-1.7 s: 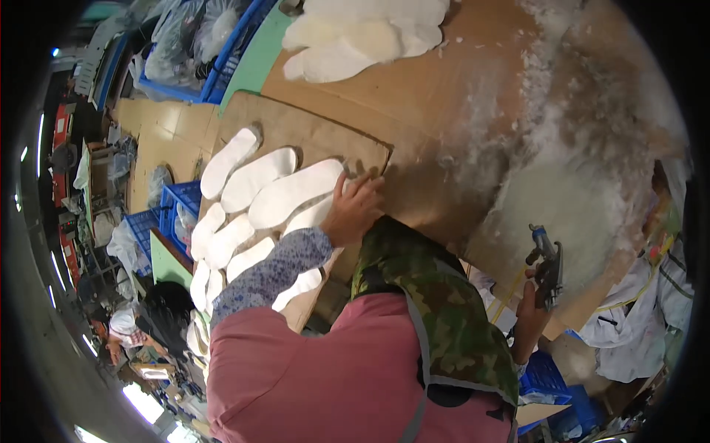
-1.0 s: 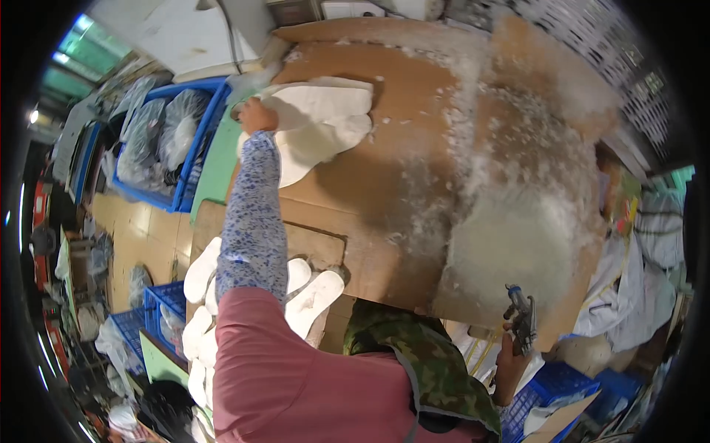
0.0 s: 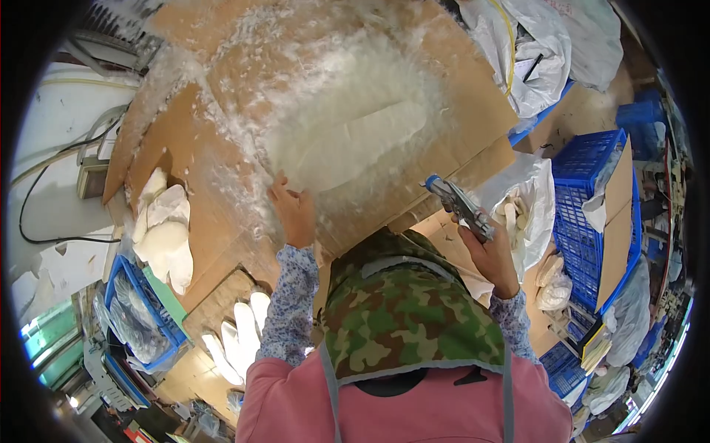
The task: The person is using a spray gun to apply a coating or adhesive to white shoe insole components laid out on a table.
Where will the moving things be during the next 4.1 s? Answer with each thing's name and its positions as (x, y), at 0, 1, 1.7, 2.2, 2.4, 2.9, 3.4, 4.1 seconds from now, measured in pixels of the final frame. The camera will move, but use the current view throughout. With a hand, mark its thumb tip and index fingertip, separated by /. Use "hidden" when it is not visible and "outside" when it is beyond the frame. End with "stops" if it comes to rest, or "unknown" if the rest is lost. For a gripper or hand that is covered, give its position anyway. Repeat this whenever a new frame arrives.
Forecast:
metal spray gun with blue nozzle: (459, 206) (472, 167) (464, 151) (458, 156) (456, 155) (409, 176) (358, 206) (400, 173)
left hand: (304, 191)/(284, 174) (406, 145)/(412, 117) (410, 150)/(412, 119) (410, 147)/(418, 122) (407, 151)/(415, 128) (313, 189)/(297, 174) (307, 185)/(297, 176) (306, 182)/(298, 172)
right hand: (462, 228)/(462, 213) (469, 192)/(468, 182) (462, 173)/(464, 165) (456, 178)/(459, 167) (455, 177)/(457, 167) (415, 197)/(417, 184) (374, 228)/(370, 207) (406, 197)/(407, 182)

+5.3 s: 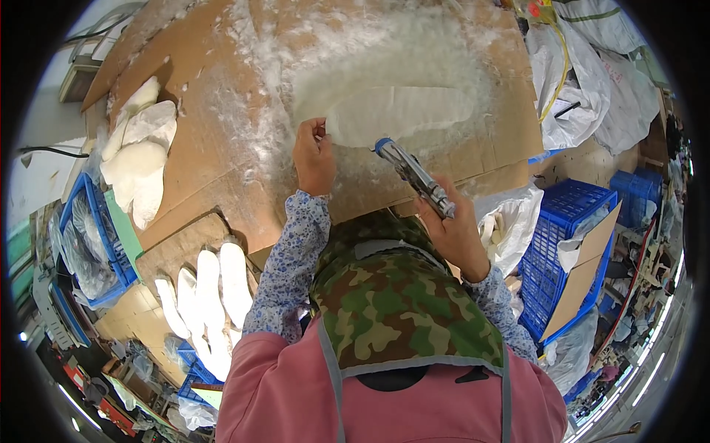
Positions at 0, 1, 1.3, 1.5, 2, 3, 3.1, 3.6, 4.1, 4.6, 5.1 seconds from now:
metal spray gun with blue nozzle: (414, 176) (496, 153) (523, 154) (515, 142) (415, 119) (309, 140) (311, 140) (311, 137) (306, 137) (297, 138) (334, 147)
white insole: (397, 113) (404, 114) (381, 106) (302, 120) (172, 241) (156, 254) (158, 249) (160, 263) (163, 267) (148, 273) (148, 280)
left hand: (325, 138)/(321, 122) (335, 134)/(330, 121) (344, 126)/(340, 108) (271, 136)/(257, 112) (150, 252)/(143, 242) (157, 300)/(155, 299) (157, 291)/(157, 290) (166, 314)/(158, 316) (173, 308)/(167, 306) (144, 293)/(133, 290) (119, 181)/(116, 176)
right hand: (418, 204)/(424, 185) (485, 178)/(490, 168) (508, 176)/(502, 166) (506, 169)/(503, 148) (422, 156)/(415, 137) (321, 170)/(315, 151) (321, 169)/(316, 150) (324, 168)/(319, 151) (318, 166)/(314, 150) (309, 165)/(305, 154) (339, 176)/(340, 165)

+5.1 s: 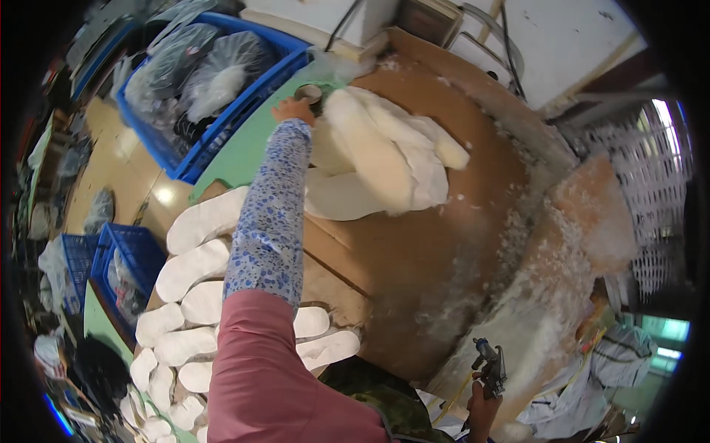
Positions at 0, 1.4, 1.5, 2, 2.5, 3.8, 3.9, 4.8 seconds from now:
metal spray gun with blue nozzle: (489, 368) (492, 390) (490, 388) (509, 423) (493, 425) (496, 442) (496, 442) (508, 426)
white insole with cream fleece side: (369, 150) hidden hidden (568, 369) (494, 374) (491, 381) (518, 399) (491, 373)
left hand: (303, 110)/(304, 102) (486, 154)/(500, 154) (495, 172)/(507, 175) (550, 346)/(563, 342) (451, 395)/(472, 385) (524, 374)/(530, 374) (548, 385)/(555, 382) (460, 368)/(471, 350)
right hand: (477, 383)/(479, 375) (477, 403)/(487, 394) (476, 402)/(484, 391) (496, 433)/(498, 427) (484, 437)/(492, 427) outside/(488, 442) outside/(490, 442) (496, 435)/(499, 430)

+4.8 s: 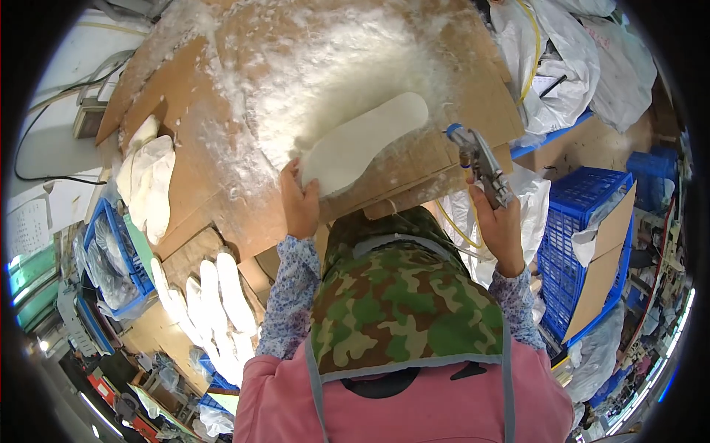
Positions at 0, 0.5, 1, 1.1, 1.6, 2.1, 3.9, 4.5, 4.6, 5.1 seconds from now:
metal spray gun with blue nozzle: (479, 163) (453, 168) (468, 156) (468, 158) (432, 172) (374, 212) (374, 214) (508, 151) (518, 154) (459, 151)
white insole with cream fleece side: (362, 141) (359, 144) (361, 145) (361, 145) (367, 140) (368, 143) (370, 142) (380, 147) (342, 159) (204, 239)
left hand: (311, 181)/(294, 160) (394, 154)/(403, 128) (394, 156)/(404, 129) (394, 157)/(403, 130) (329, 187)/(319, 164) (315, 192)/(305, 176) (316, 190)/(310, 176) (334, 184)/(325, 165) (303, 191)/(290, 169) (174, 282)/(167, 270)
right hand: (472, 190)/(474, 178) (456, 193)/(458, 173) (468, 180)/(472, 168) (467, 180)/(472, 168) (436, 194)/(441, 183) (389, 235)/(384, 213) (395, 232)/(389, 210) (503, 183)/(499, 171) (519, 183)/(512, 168) (467, 193)/(461, 161)

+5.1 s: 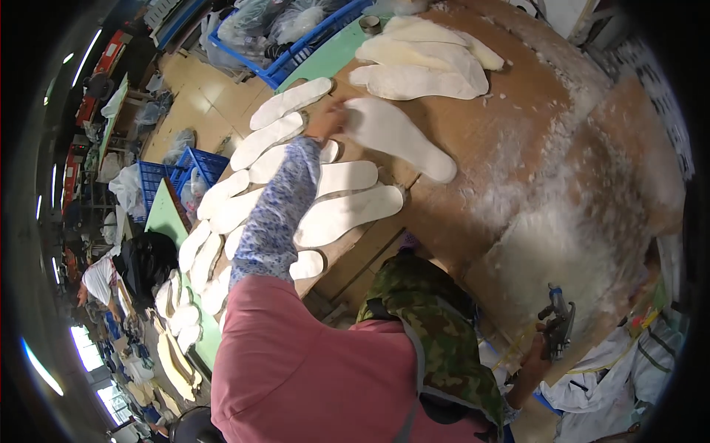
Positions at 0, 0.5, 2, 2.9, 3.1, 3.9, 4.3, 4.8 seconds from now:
metal spray gun with blue nozzle: (557, 321) (543, 297) (535, 319) (544, 317) (548, 323) (534, 306) (515, 289) (513, 290)
white insole with cream fleece side: (397, 136) (359, 113) stops
white insole: (425, 82) (425, 82) (534, 253) (536, 250) (535, 251) (544, 255) (541, 251) (540, 250)
left hand: (345, 113)/(350, 100) (308, 112)/(308, 96) (502, 224)/(506, 216) (525, 277)/(544, 274) (521, 278)/(541, 274) (497, 251)/(515, 247) (478, 243)/(498, 236) (475, 240)/(489, 234)
right hand: (538, 338)/(550, 325) (525, 314)/(536, 300) (522, 328)/(533, 322) (533, 327)/(541, 323) (537, 330)/(543, 328) (524, 315)/(530, 314) (506, 303)/(517, 298) (504, 305)/(515, 298)

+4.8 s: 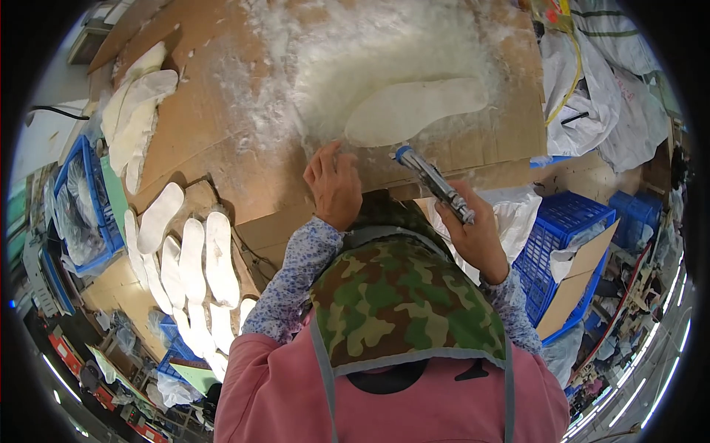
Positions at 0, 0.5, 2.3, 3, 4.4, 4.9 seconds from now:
metal spray gun with blue nozzle: (434, 183) (467, 163) hidden hidden hidden hidden
white insole: (414, 109) (420, 106) (225, 323) (256, 350) (337, 420) (330, 417)
left hand: (349, 172)/(352, 152) (351, 147)/(340, 124) (255, 292)/(234, 282) (270, 377)/(252, 372) (353, 421)/(347, 418) (346, 421)/(340, 417)
right hand: (441, 208)/(445, 189) (467, 188)/(472, 173) (474, 81)/(479, 78) (249, 249)/(254, 251) (281, 367)/(265, 374) (262, 353)/(261, 350)

